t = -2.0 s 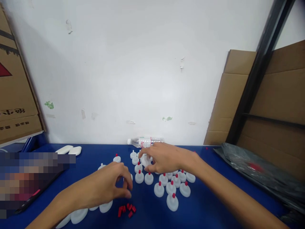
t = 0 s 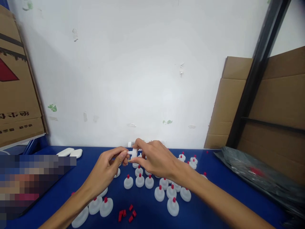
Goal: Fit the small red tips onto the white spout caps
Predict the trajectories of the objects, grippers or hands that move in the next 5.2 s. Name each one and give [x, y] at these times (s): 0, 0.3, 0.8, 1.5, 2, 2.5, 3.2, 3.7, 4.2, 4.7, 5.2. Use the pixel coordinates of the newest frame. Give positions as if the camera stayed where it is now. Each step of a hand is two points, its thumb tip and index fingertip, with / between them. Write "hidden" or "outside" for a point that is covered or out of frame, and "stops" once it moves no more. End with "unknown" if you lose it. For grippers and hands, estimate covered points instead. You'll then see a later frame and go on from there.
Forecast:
white spout cap: [134, 153] [127, 154] [125, 173] stops
white spout cap: hidden hidden hidden [141, 148] [138, 151] [139, 154] [133, 153] [128, 153] [126, 166] stops
small red tip: hidden [131, 207] [131, 207] [130, 174] [130, 154] hidden hidden hidden hidden [125, 158] [125, 158]
small red tip: hidden hidden hidden hidden hidden hidden hidden hidden [134, 213] [134, 213] [133, 191]
left hand: [129, 150]/[130, 161] [124, 153]/[124, 157] [125, 165]/[126, 166] [132, 207]/[135, 206] [128, 156]/[131, 156] [128, 157]/[134, 156] [125, 156]/[129, 164] [125, 153]/[128, 151] [125, 164]/[128, 158] [136, 200]/[133, 197] [140, 186]/[140, 188]
right hand: [129, 160]/[133, 149] [139, 154]/[135, 149] [135, 164]/[133, 166] [140, 148]/[137, 145] [136, 158]/[132, 142] [134, 162]/[128, 147] [131, 161]/[126, 157] [132, 152]/[132, 149] [145, 162]/[144, 155] [145, 150]/[146, 144] [142, 150]/[140, 151]

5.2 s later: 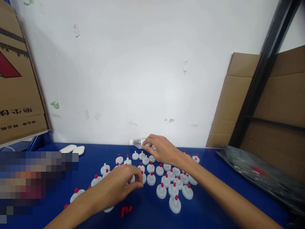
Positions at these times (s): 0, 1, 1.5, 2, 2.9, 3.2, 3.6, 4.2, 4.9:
white spout cap: [147, 146] [138, 149] [135, 154] [133, 166] stops
white spout cap: [145, 161] [145, 161] hidden hidden [145, 143] [144, 144] [145, 145] [140, 150] [139, 156]
small red tip: [135, 189] [133, 151] [133, 156] [133, 161] stops
small red tip: [131, 208] [131, 208] [131, 208] [131, 208] [139, 165] [136, 152] [132, 149] [131, 150] hidden
left hand: [142, 183]/[142, 185] [132, 151]/[134, 151] [129, 148]/[130, 148] [129, 157]/[134, 153] [137, 166]/[141, 168] [133, 155]/[138, 152] [131, 154]/[136, 148] [129, 154]/[135, 151] [126, 155]/[132, 162]
right hand: [144, 147]/[142, 148] [136, 156]/[133, 146] [130, 163]/[130, 158] [141, 161]/[147, 164] [145, 149]/[140, 142] [146, 151]/[137, 142] [146, 152]/[138, 143] [138, 158]/[130, 146] [141, 159]/[126, 157]

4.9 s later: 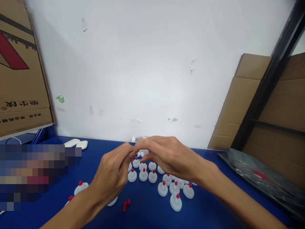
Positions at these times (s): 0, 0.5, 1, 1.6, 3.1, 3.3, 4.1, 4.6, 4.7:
white spout cap: [144, 153] [148, 148] [147, 160] stops
white spout cap: [144, 153] [144, 153] [144, 153] [144, 152] [142, 148] [142, 146] [141, 149] [143, 150] [143, 147]
small red tip: hidden [128, 202] hidden hidden [137, 150] [135, 148] hidden hidden hidden
left hand: [132, 151]/[137, 159] [134, 158]/[132, 165] [132, 201]/[130, 198] [131, 196]/[131, 201] [138, 149]/[138, 149] [138, 147]/[138, 149] [137, 150]/[135, 163] [141, 152]/[138, 162] [140, 151]/[139, 160]
right hand: [146, 156]/[132, 154] [146, 150]/[142, 150] [145, 152]/[147, 156] [142, 158]/[147, 157] [143, 153]/[141, 142] [143, 150]/[143, 141] [141, 150]/[148, 150] [140, 155]/[138, 154] [142, 153]/[138, 149]

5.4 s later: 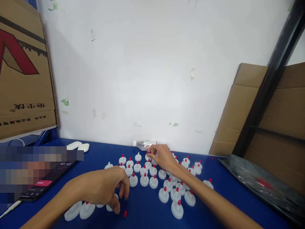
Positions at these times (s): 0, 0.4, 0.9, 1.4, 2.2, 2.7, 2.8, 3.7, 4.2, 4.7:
white spout cap: [138, 158] [138, 158] [138, 158] [146, 155] [165, 178] [168, 175] [169, 174] [172, 173] [167, 181] [167, 181]
small red tip: hidden hidden hidden hidden [149, 173] hidden hidden hidden [159, 175] [160, 177]
left hand: [115, 212]/[126, 201] [117, 201]/[125, 204] [126, 188]/[130, 194] [135, 189]/[133, 190] [150, 170]/[148, 174] [148, 175]/[151, 179] [148, 181]/[153, 185] [156, 185]/[157, 189] [151, 176]/[155, 177] [157, 177]/[157, 177]
right hand: [146, 156]/[146, 150] [148, 157]/[148, 151] [139, 163]/[138, 156] [142, 161]/[142, 154] [166, 185]/[164, 163] [169, 181]/[164, 166] [171, 179]/[166, 164] [174, 179]/[169, 165] [168, 187]/[163, 173] [169, 186]/[162, 175]

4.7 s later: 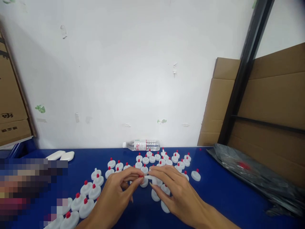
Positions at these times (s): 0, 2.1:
white spout cap: [153, 179] [147, 208]
small red tip: [144, 177] [148, 201]
left hand: [143, 177]/[144, 177] [102, 163]/[100, 156]
right hand: [155, 184]/[147, 174] [144, 208]/[143, 202]

